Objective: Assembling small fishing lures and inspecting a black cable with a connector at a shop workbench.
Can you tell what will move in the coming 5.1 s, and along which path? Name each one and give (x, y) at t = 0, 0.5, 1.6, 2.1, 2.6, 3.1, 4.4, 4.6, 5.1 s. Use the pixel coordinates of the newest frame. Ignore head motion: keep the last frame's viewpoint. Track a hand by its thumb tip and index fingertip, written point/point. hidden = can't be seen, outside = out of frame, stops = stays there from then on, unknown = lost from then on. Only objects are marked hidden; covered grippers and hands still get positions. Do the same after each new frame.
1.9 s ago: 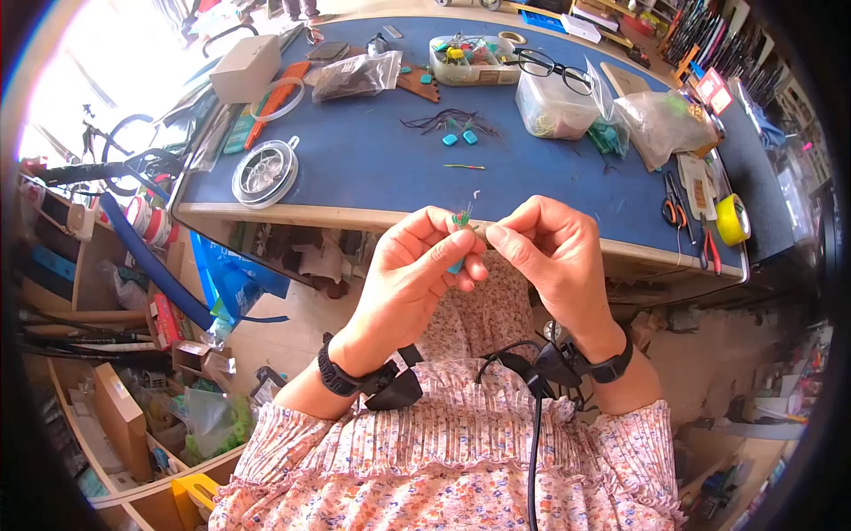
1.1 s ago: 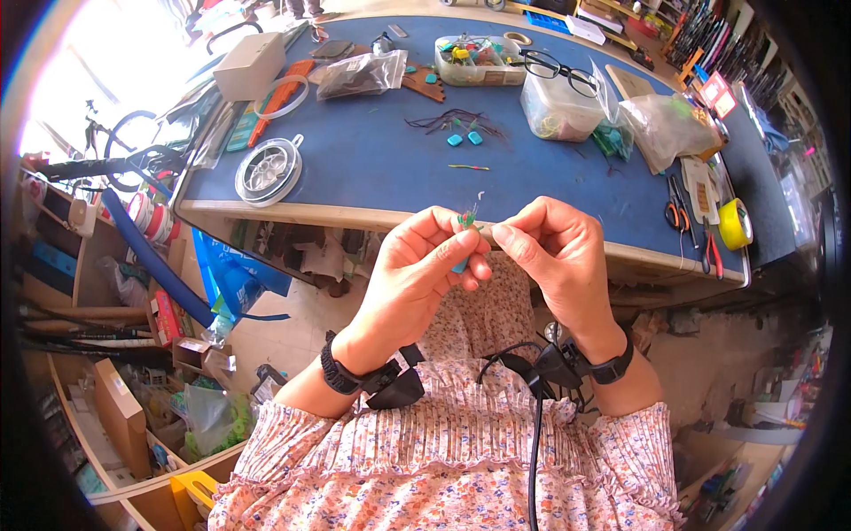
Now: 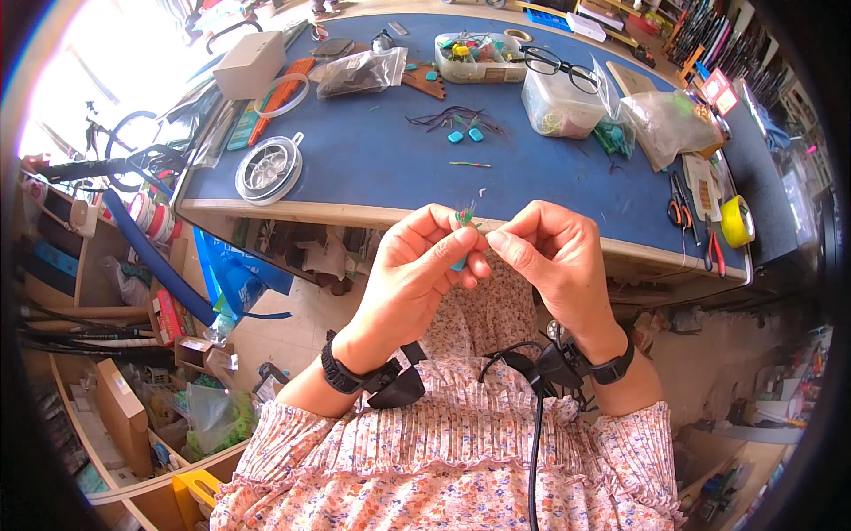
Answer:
teal tab with green beads on wires: (461, 240) (463, 242) (475, 253) (471, 268) (383, 161) (386, 149) (377, 150) stops
left hand: (463, 233)/(464, 232) (464, 234)/(466, 234) (483, 256)/(477, 259) (460, 273)/(455, 279) (385, 166)/(388, 169) (382, 156)/(376, 149) (437, 156)/(450, 141) (469, 212)/(481, 197) (459, 216)/(468, 208)
right hand: (498, 235)/(500, 244) (500, 229)/(502, 238) (497, 256)/(505, 250) (551, 244)/(556, 249) (562, 194)/(553, 212) (567, 175)/(553, 181) (551, 193)/(528, 178) (548, 192)/(525, 177) (551, 180)/(541, 172)

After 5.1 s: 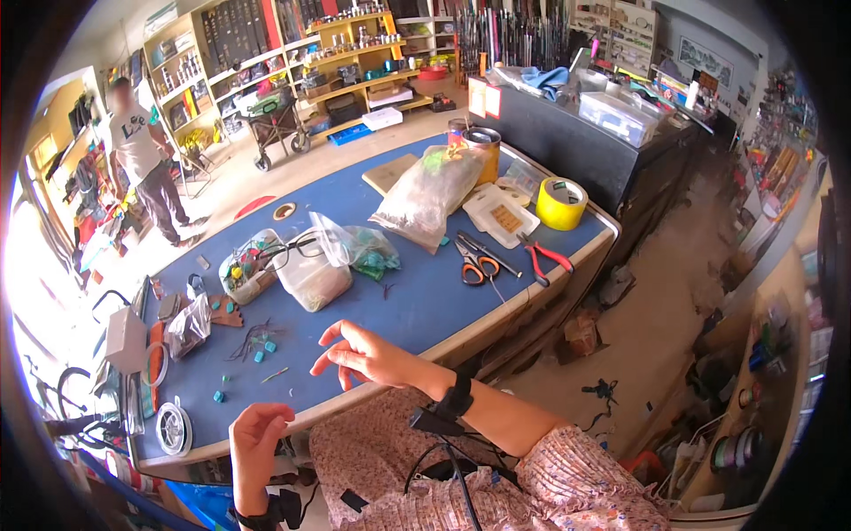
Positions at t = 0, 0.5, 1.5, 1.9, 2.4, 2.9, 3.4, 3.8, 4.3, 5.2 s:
small clear plastic cup: hidden hidden hidden hidden hidden hidden hidden hidden (305, 211) (242, 365)
left hand: (284, 418)/(286, 409) (258, 403)/(261, 397) (266, 404)/(271, 404) (267, 405)/(271, 404) (246, 397)/(236, 355) (272, 396)/(283, 394) (282, 410)/(285, 399) (281, 409)/(284, 400) (276, 403)/(283, 398) (264, 429)/(276, 428)
right hand: (330, 350)/(324, 345) (341, 351)/(346, 353) (343, 302)/(333, 273) (319, 280)/(326, 268) (235, 402)/(217, 397) (238, 271)/(240, 266) (310, 224)/(315, 220) (313, 236)/(311, 220) (314, 213)/(307, 202) (248, 374)/(233, 354)

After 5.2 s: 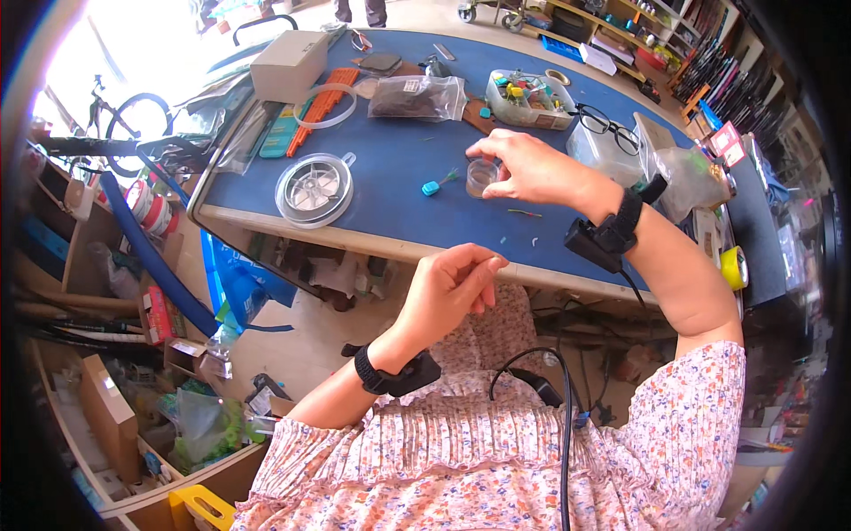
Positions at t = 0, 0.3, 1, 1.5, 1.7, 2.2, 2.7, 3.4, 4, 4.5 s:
left hand: (497, 263)/(502, 268) (506, 245)/(515, 255) (461, 201)/(473, 168) (472, 192)/(481, 169) (553, 232)/(548, 221) (620, 315)/(613, 319) (631, 452)/(632, 440) (625, 405)/(619, 394) (632, 491)/(650, 469) (519, 299)/(517, 293)
right hand: (486, 191)/(475, 159) (521, 219)/(513, 206) (576, 238)/(569, 240) (586, 244)/(585, 242) (604, 252)/(606, 250) (633, 327)/(640, 322) (682, 506)/(692, 504) (704, 501)/(700, 489) (559, 282)/(559, 276) (714, 516)/(708, 514)

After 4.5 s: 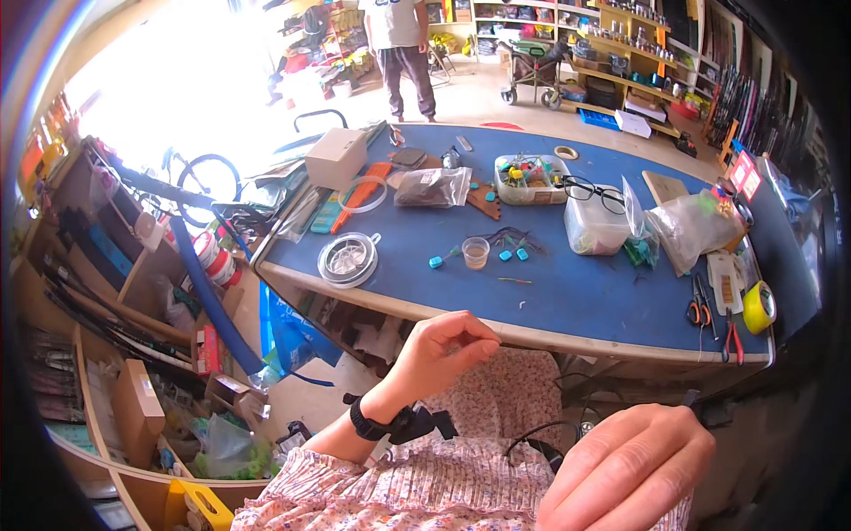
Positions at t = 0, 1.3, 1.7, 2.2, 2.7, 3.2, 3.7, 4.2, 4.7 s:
left hand: (490, 347)/(490, 343) (494, 371)/(508, 341) (461, 387)/(467, 382) (461, 346)/(469, 355) (464, 357)/(471, 357) (407, 337)/(408, 333) (392, 325)/(393, 318) (498, 380)/(517, 346) (469, 357)/(479, 367)
right hand: outside (510, 343)/(504, 339) (484, 344)/(481, 338) (473, 367)/(468, 354) (507, 337)/(511, 333) (599, 308)/(607, 304) (598, 310)/(601, 309) (507, 343)/(503, 341) (480, 396)/(464, 381)

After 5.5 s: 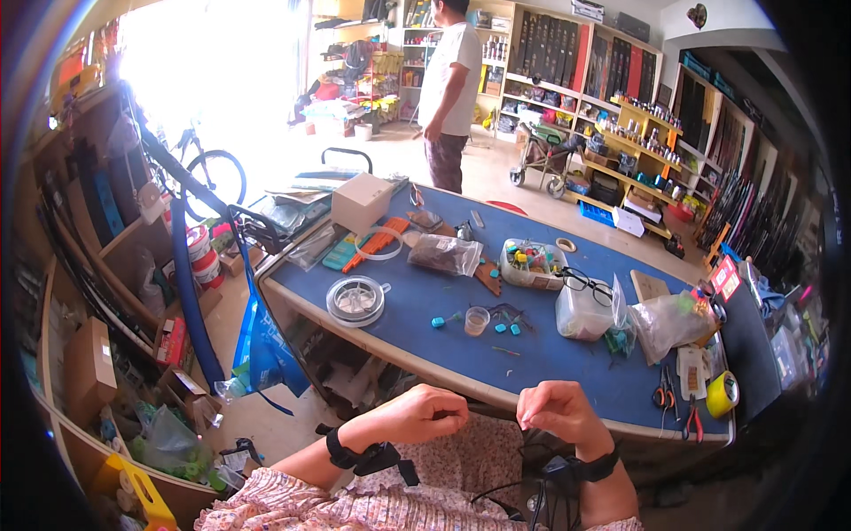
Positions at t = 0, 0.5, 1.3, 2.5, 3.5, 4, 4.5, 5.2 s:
left hand: (460, 425)/(461, 422) (425, 408)/(423, 406) (397, 380)/(402, 376) (506, 429)/(515, 417) (419, 400)/(416, 398) (391, 382)/(392, 379) (364, 354)/(368, 352) (389, 388)/(398, 382)
right hand: (530, 420)/(531, 419) (590, 407)/(594, 407) (641, 418)/(642, 416) (565, 411)/(569, 409) (637, 401)/(635, 401) (641, 403)/(641, 404) (638, 413)/(639, 413) (603, 501)/(597, 478)

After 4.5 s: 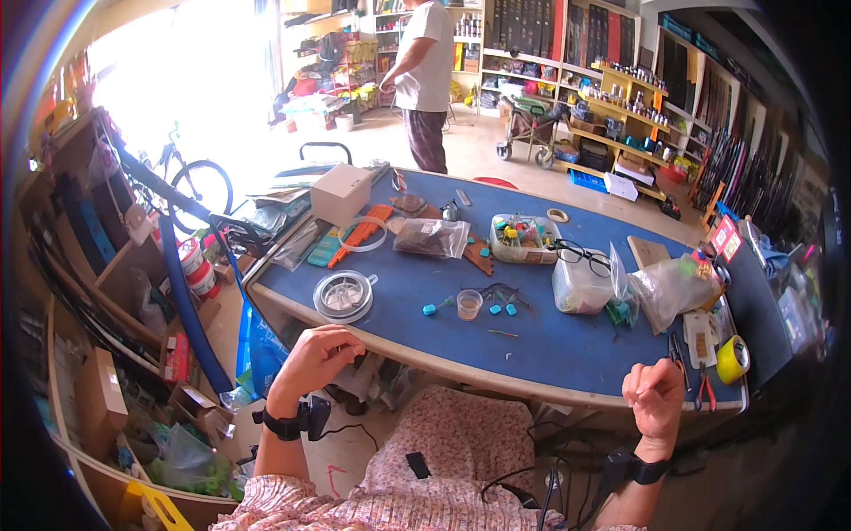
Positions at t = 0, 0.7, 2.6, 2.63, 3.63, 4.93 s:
left hand: (356, 351)/(359, 349) (385, 384)/(394, 376) (470, 320)/(471, 308) (475, 315)/(475, 301) (584, 295)/(579, 288) (524, 284)/(524, 274)
right hand: (646, 392)/(647, 391) (610, 500)/(601, 478) (557, 343)/(556, 347) (556, 343)/(555, 347) (539, 353)/(542, 355) (540, 352)/(543, 355)

